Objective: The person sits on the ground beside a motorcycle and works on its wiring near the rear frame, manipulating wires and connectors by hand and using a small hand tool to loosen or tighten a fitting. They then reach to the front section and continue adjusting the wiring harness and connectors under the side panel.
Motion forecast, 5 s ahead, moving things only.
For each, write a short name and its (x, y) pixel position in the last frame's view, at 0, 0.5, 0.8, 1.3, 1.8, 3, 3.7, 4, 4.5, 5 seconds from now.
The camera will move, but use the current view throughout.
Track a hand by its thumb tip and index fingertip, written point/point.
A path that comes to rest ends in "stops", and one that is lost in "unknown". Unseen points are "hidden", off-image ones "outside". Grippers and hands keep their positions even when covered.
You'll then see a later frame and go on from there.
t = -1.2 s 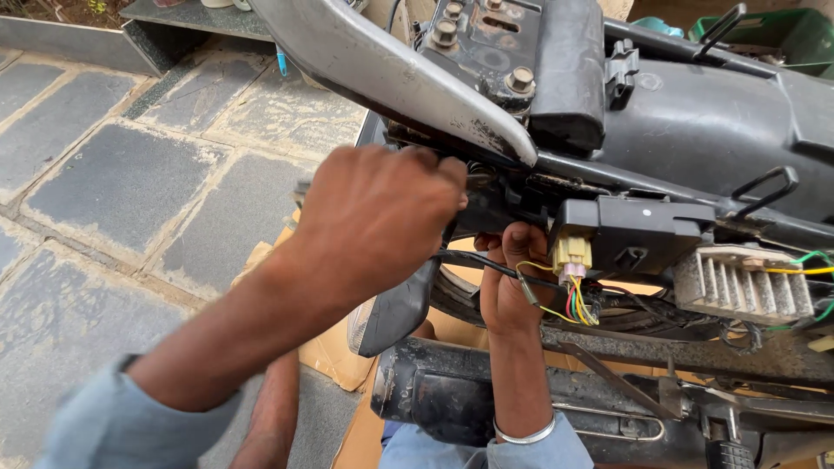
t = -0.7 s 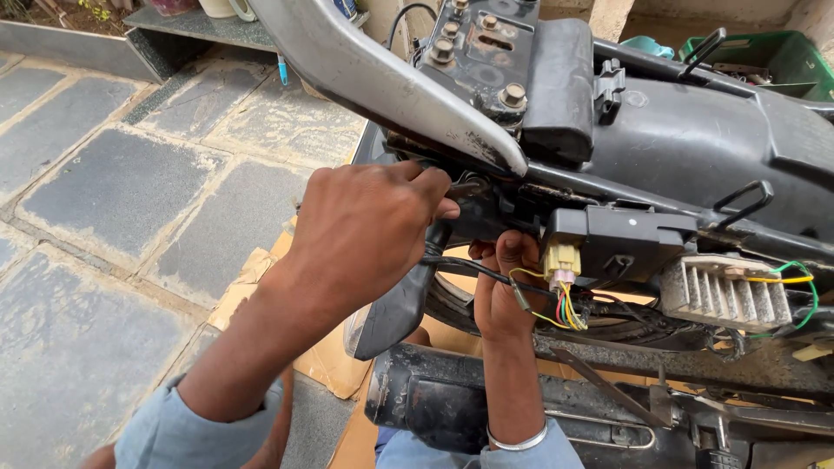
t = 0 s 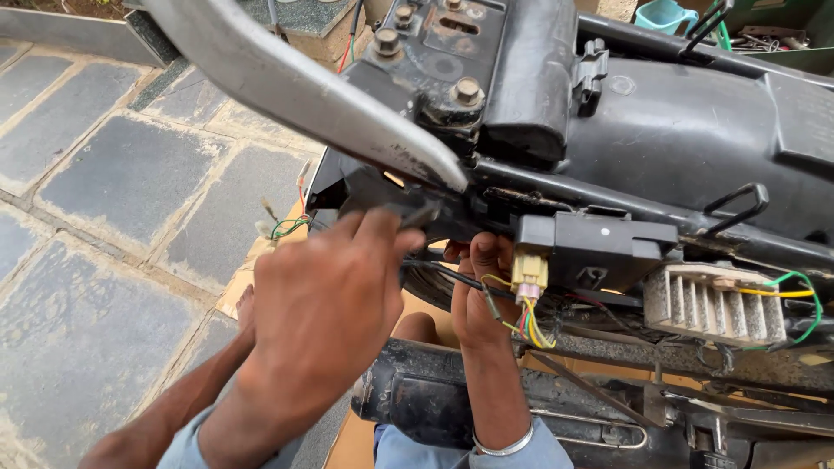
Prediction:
small metal wrench: (417, 216) (410, 203) (409, 202) (412, 196) (411, 197) (420, 199) (415, 199) (250, 203) (398, 220) (407, 208)
left hand: (409, 240)/(385, 249) (418, 216)/(410, 209) (417, 214)/(407, 209) (412, 208)/(393, 225) (401, 203)/(371, 216) (405, 223)/(387, 231) (405, 207)/(394, 220) (391, 221)/(386, 218) (396, 245)/(388, 240) (402, 228)/(392, 215)

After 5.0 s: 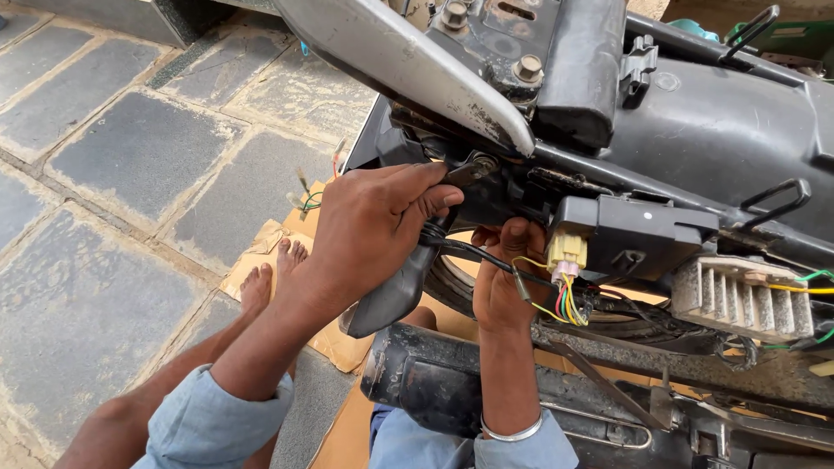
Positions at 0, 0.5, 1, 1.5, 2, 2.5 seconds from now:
left hand: (457, 193)/(445, 180) (433, 180)/(447, 169) (434, 183)/(430, 178) (461, 190)/(445, 194) (458, 186)/(445, 183) (450, 191)/(426, 184)
right hand: (517, 235)/(511, 231) (514, 231)/(509, 230) (516, 225)/(512, 225) (519, 228)/(511, 226) (517, 229)/(509, 227) (520, 224)/(522, 213)

